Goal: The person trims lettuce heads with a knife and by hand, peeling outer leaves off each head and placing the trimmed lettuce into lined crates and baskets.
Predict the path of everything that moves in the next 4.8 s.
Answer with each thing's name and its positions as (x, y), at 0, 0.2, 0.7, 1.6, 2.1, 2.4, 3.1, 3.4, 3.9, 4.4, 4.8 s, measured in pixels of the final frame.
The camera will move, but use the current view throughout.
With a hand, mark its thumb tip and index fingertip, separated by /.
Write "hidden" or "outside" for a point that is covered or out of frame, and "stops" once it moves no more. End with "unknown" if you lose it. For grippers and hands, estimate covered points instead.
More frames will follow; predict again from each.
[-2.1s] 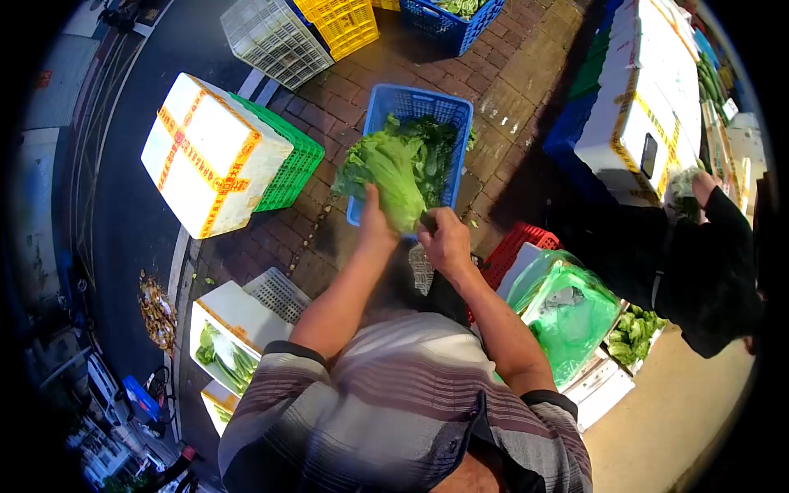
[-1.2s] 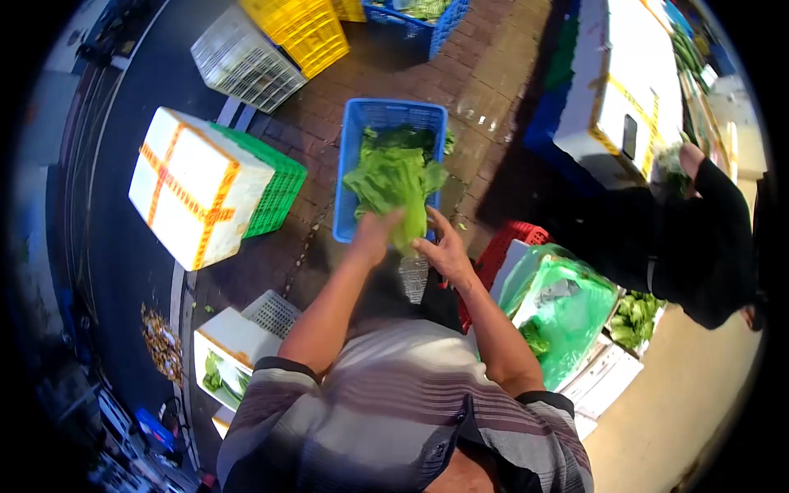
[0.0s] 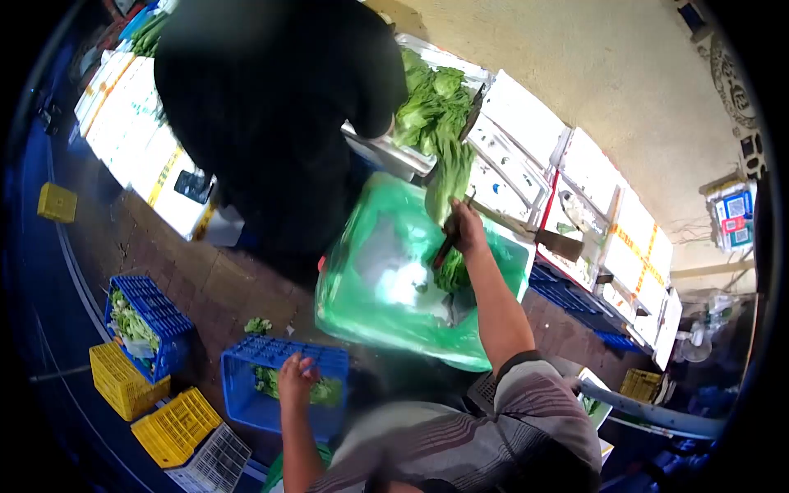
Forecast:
green lettuce head: (450, 179) (447, 112) (442, 69) hidden hidden hidden hidden hidden hidden hidden hidden
large green lettuce head: (452, 271) (452, 271) (452, 271) (449, 263) (445, 260) (444, 264) (318, 353) (282, 392) (278, 420) (279, 427) (277, 430)
knife with red and black handle: (449, 239) (443, 177) (442, 109) hidden hidden (452, 274) (365, 376) (362, 418) (298, 443) (293, 447) (293, 454)
left hand: (295, 357)/(298, 356) (299, 356)/(303, 356) (307, 354)/(314, 353) (350, 332)/(351, 331) (346, 336)/(349, 335) (362, 327)/(366, 328) (301, 363)/(313, 344) (270, 407)/(276, 390) (271, 435)/(273, 419) (272, 439)/(276, 423) (272, 446)/(275, 429)
right hand: (456, 199)/(453, 205) (450, 139)/(447, 146) (439, 73)/(445, 76) (459, 246)/(466, 247) (451, 244)/(467, 246) (441, 274)/(455, 271) (352, 381)/(354, 362) (349, 410)/(355, 413) (304, 447)/(284, 429) (300, 450)/(281, 436) (294, 452)/(277, 445)

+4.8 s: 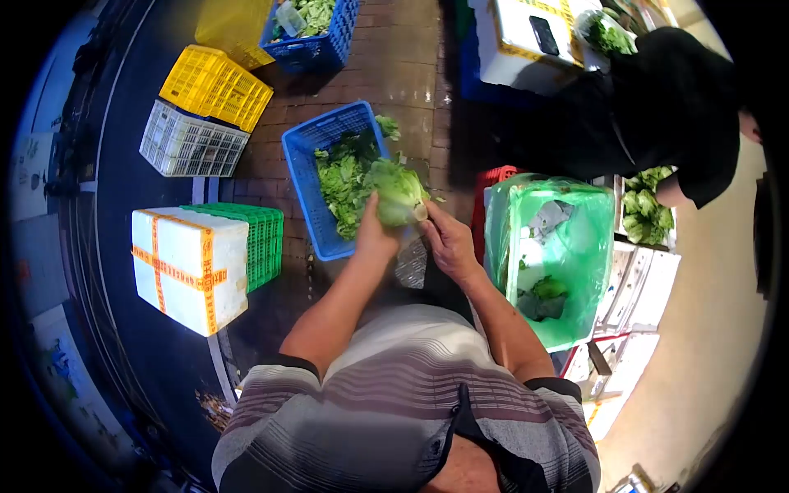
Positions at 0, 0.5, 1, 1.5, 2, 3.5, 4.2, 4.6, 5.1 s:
large green lettuce head: (397, 191) (309, 200) (294, 210) (288, 212) (288, 209) (296, 195) (311, 194) (304, 198) (301, 207)
knife with red and black handle: (422, 223) (359, 224) (337, 225) (361, 218) (335, 212) (349, 217) (366, 216) (372, 228) (371, 241)
left hand: (372, 192)/(393, 188) (288, 211)/(304, 199) (276, 224)/(292, 207) (261, 226)/(278, 209) (266, 221)/(278, 208) (278, 212)/(300, 192) (285, 211)/(306, 193) (281, 211)/(300, 192) (280, 217)/(307, 198)
right hand: (425, 223)/(424, 200) (357, 233)/(353, 210) (332, 228)/(332, 220) (335, 193)/(337, 190) (325, 215)/(327, 212) (338, 217)/(341, 209) (348, 212)/(354, 210) (364, 188)/(365, 194) (338, 207)/(345, 220)

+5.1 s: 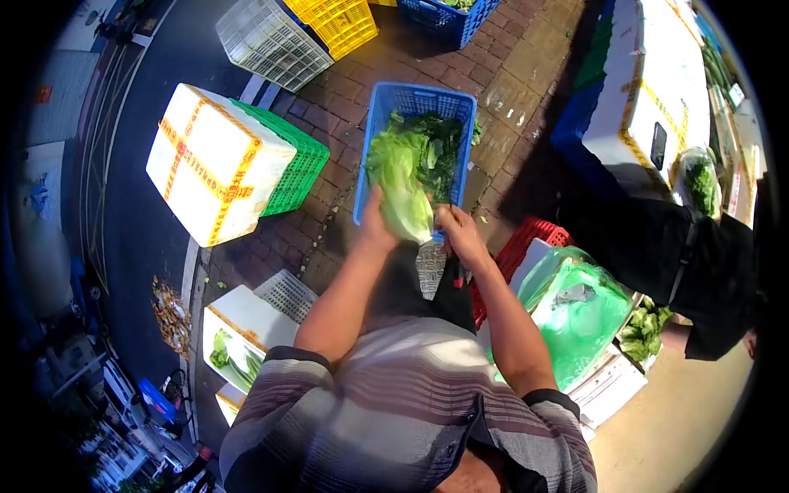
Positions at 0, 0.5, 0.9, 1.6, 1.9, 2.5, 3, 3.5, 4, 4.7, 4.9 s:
large green lettuce head: (401, 185) (439, 184) (511, 199) (595, 368) (603, 399) (642, 388) (656, 373) hidden hidden hidden hidden
knife with red and black handle: (454, 256) (476, 277) (518, 320) (564, 369) (583, 388) (623, 383) (636, 370) (599, 399) hidden hidden hidden
left hand: (376, 185)/(408, 178) (429, 184)/(436, 183) (501, 203)/(502, 206) (598, 319)/(595, 309) (606, 357)/(613, 350) (596, 347)/(605, 340) stops
right hand: (442, 208)/(434, 219) (471, 232)/(469, 232) (487, 248)/(519, 226) (585, 372)/(581, 370) (596, 400)/(594, 396) (638, 389)/(635, 384) (654, 374)/(647, 372) (606, 401)/(606, 395) (549, 351)/(545, 354) stops

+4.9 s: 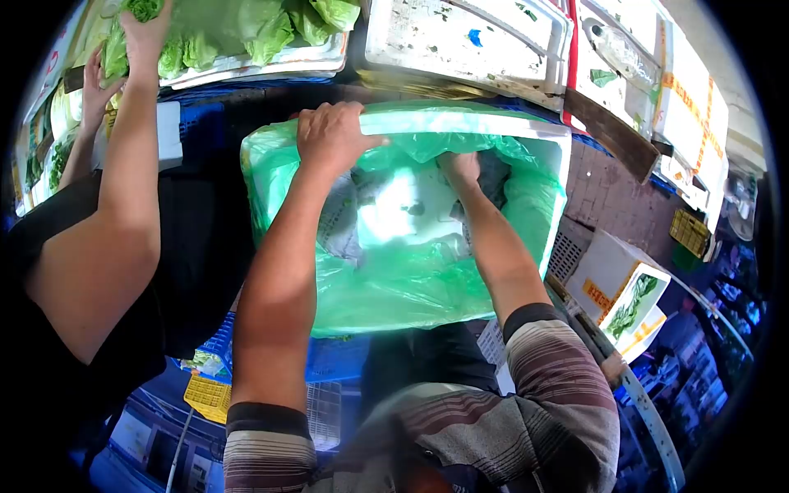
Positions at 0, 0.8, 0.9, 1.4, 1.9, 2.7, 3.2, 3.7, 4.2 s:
small green lettuce head: hidden (455, 179) (453, 181) (418, 224) (328, 377) (325, 426) (327, 428) (327, 431) (332, 435)
knife with red and black handle: hidden (476, 201) (475, 207) (450, 257) (430, 405) (343, 462) stops
left hand: (382, 142)/(357, 116) (373, 151)/(357, 130) (369, 191)/(356, 177) (387, 255)/(415, 263) (308, 385)/(330, 373) (321, 433)/(319, 429) (322, 434)/(320, 432) (322, 437)/(320, 436) (326, 440)/(325, 439)
right hand: (445, 145)/(455, 140) (463, 166)/(472, 154) (463, 171)/(475, 158) (435, 251)/(446, 226) (404, 394)/(402, 378) (346, 463)/(323, 457) (344, 462)/(326, 454) (346, 461)/(328, 454) (345, 462)/(334, 455)

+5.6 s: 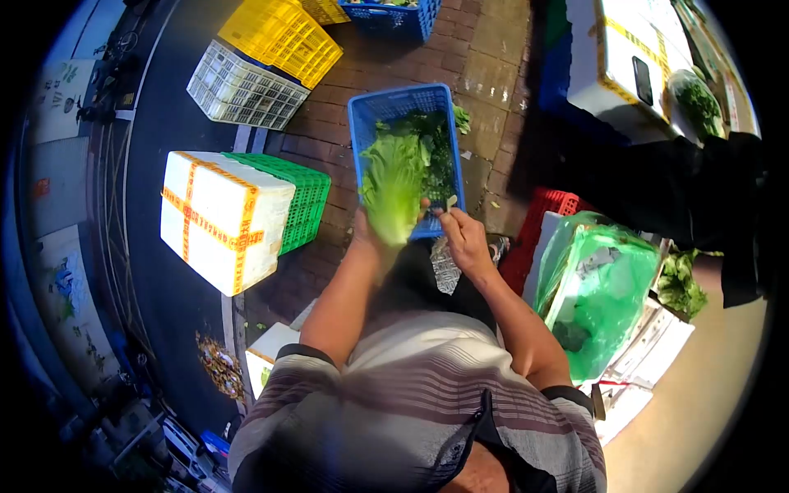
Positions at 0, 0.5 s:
knife with red and black handle: (449, 212) (422, 229)
right hand: (442, 216)/(440, 216) (411, 231)/(419, 227)

